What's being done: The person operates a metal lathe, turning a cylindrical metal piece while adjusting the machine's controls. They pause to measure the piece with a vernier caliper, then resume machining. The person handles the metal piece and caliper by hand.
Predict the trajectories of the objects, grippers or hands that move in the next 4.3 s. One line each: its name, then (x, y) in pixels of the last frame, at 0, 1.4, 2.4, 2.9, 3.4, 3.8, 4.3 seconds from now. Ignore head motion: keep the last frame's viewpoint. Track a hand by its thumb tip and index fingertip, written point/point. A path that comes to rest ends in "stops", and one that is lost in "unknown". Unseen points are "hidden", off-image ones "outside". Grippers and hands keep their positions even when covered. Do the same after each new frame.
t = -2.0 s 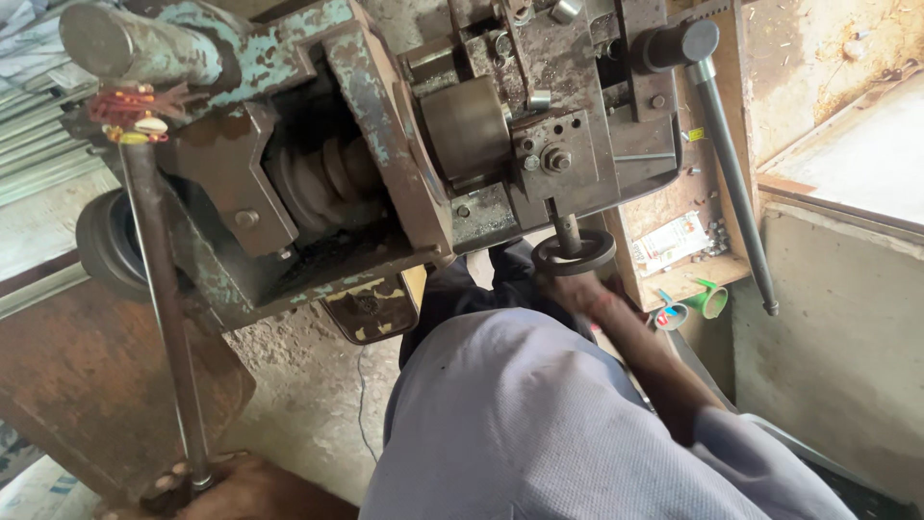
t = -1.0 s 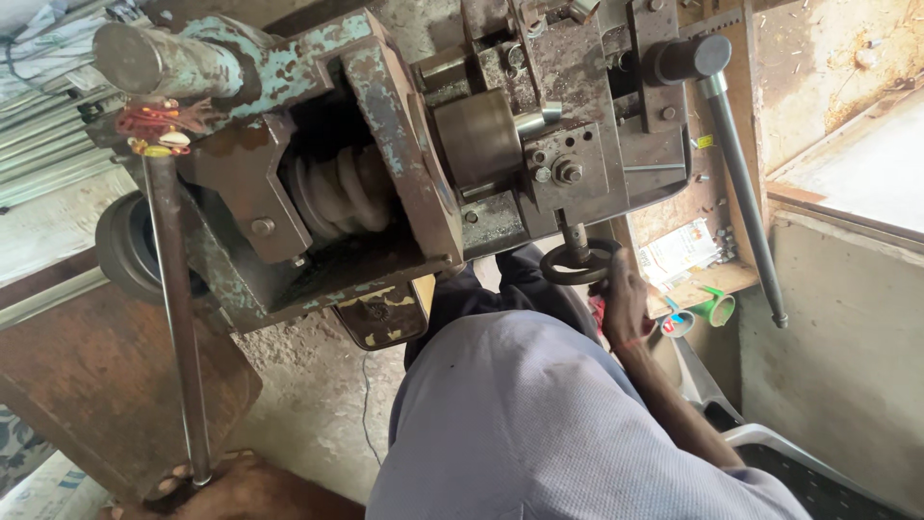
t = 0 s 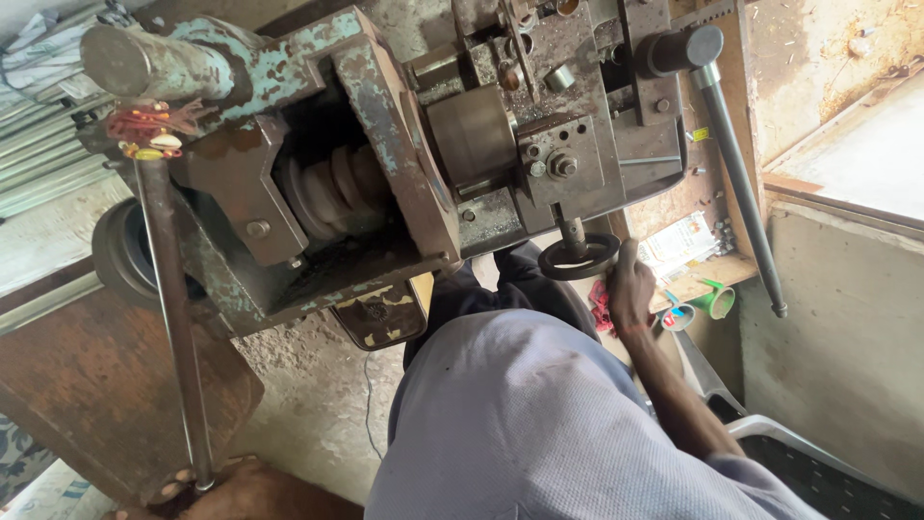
right hand: (635, 241)/(610, 281) (554, 271)/(553, 262) (648, 229)/(613, 268) (609, 249)/(591, 268) (591, 291)/(579, 295) (568, 261)/(567, 258) (552, 271)/(554, 274)

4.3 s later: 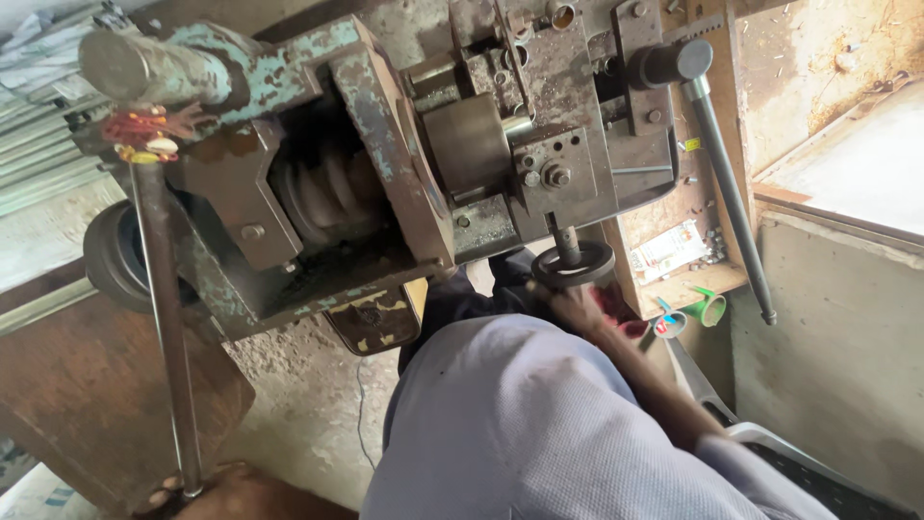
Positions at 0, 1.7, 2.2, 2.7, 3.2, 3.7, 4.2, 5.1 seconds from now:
long steel lever: (169, 324) hidden (171, 323) (197, 324) (192, 325) (169, 325) stops
right hand: (544, 281)/(545, 284) (567, 294)/(562, 298) (542, 285)/(535, 282) (561, 264)/(568, 256) (537, 275)/(540, 267) (581, 265)/(577, 263) (622, 249)/(587, 274) (628, 242)/(598, 276)

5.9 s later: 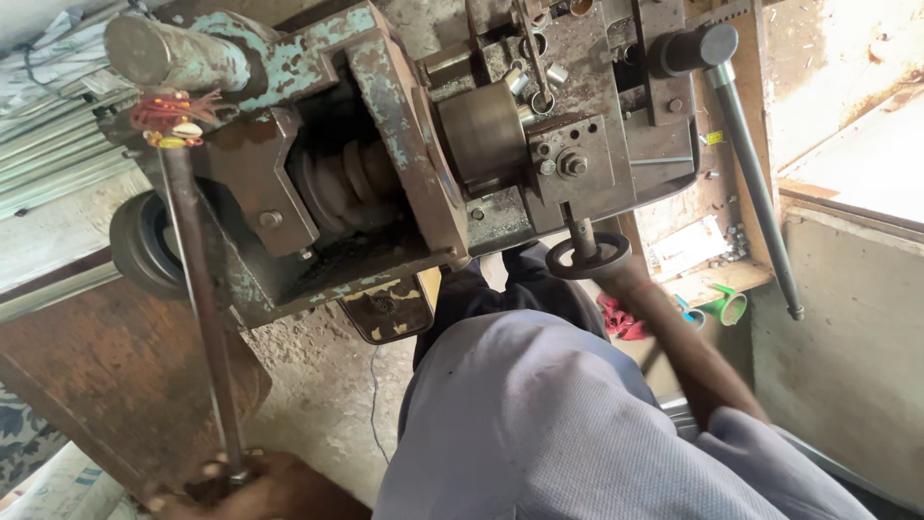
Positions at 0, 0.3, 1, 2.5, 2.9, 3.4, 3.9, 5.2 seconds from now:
long steel lever: (206, 311) (191, 311) stops
left hand: (211, 470)/(164, 507) (181, 468)/(129, 500) (136, 492)/(137, 481) (156, 485)/(108, 502) (173, 475)/(129, 508) (163, 477)/(116, 498) (170, 460)/(124, 495) (115, 496)/(140, 477)
right hand: (581, 267)/(573, 258) (558, 274)/(556, 270) (635, 242)/(602, 270) (559, 267)/(559, 269) (562, 276)/(565, 270) (591, 277)/(586, 276) (632, 243)/(601, 256) (602, 257)/(595, 253)

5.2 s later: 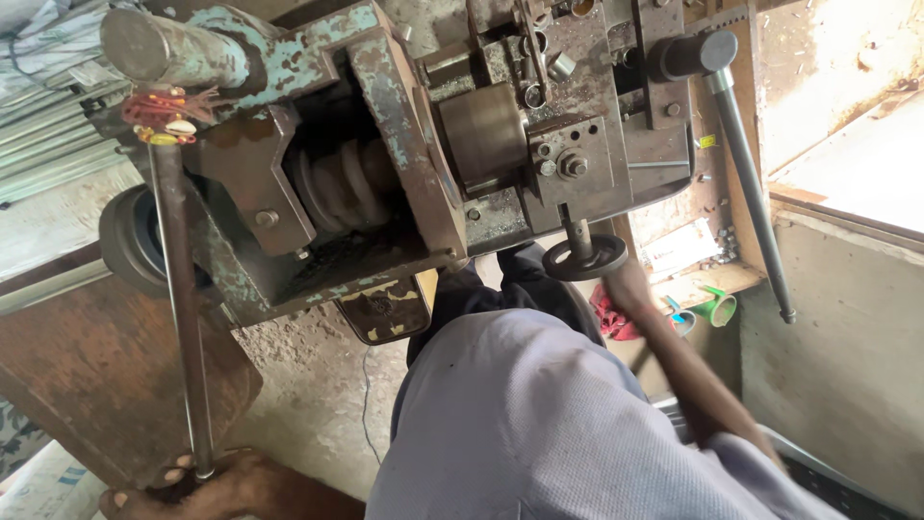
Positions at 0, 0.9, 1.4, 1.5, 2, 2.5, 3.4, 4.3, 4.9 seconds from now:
left hand: (109, 495)/(134, 476) (163, 461)/(116, 483) unknown
right hand: (600, 259)/(593, 255) (576, 287)/(570, 297) (610, 258)/(589, 276) (633, 243)/(598, 267) (651, 234)/(614, 272) (651, 232)/(607, 261) (580, 265)/(575, 261) (625, 246)/(594, 257) (651, 231)/(612, 266)

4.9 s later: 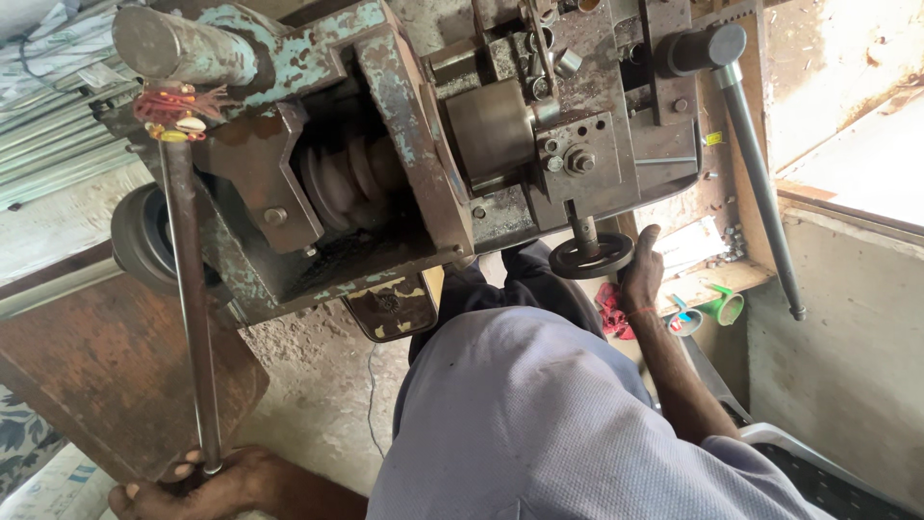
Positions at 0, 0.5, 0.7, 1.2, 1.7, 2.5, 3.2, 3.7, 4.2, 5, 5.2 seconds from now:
left hand: (128, 489)/(115, 471) (132, 492)/(130, 465) (132, 491)/(142, 467) (146, 498)/(164, 475) (122, 484)/(124, 463) (131, 487)/(126, 468) (149, 488)/(137, 471) (176, 470)/(142, 481) (132, 491)/(137, 467) (131, 483)/(118, 466) (128, 486)/(120, 469)
right hand: (657, 228)/(617, 264) (574, 261)/(575, 259) (606, 277)/(599, 284) (568, 267)/(562, 259) (572, 271)/(570, 276) (659, 228)/(611, 256) (616, 268)/(604, 270) (578, 260)/(579, 253) (568, 279)/(565, 280) (655, 230)/(612, 260) (651, 228)/(613, 260)

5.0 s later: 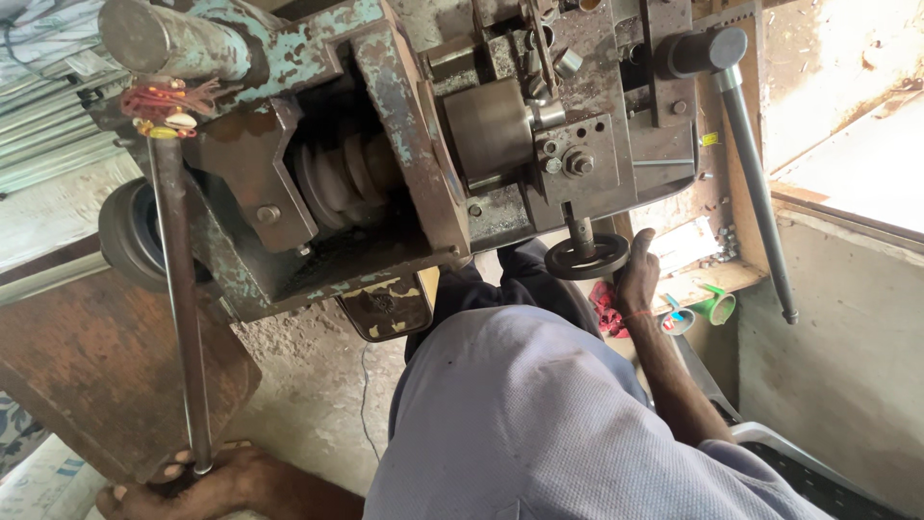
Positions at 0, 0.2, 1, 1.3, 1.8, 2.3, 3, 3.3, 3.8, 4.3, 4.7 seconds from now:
long steel lever: (183, 302) (181, 303) (188, 301) (186, 303) (185, 305) (181, 302) (180, 302) (181, 302) (187, 305) (245, 290) (288, 289)
black handwheel: (586, 257) (585, 258) (586, 257) (586, 255) (587, 259) (585, 256) (586, 257) (588, 257) (584, 252) (587, 255) (626, 254)
left hand: (120, 486)/(107, 469) (117, 489)/(110, 472) (132, 494)/(145, 471) (131, 499)/(148, 473) (139, 481)/(128, 465) (118, 492)/(107, 472) (117, 490)/(115, 473) (118, 488)/(117, 469) (150, 484)/(151, 468) (308, 444)/(311, 431) (380, 434)/(415, 427)
right hand: (651, 232)/(608, 262) (648, 231)/(610, 262) (568, 276)/(556, 268) (565, 272)/(553, 254) (568, 276)/(563, 284) (650, 236)/(606, 258) (616, 255)/(600, 276) (586, 258)/(582, 256) (611, 263)/(598, 260) (636, 269)/(631, 254) (631, 127)/(625, 118)

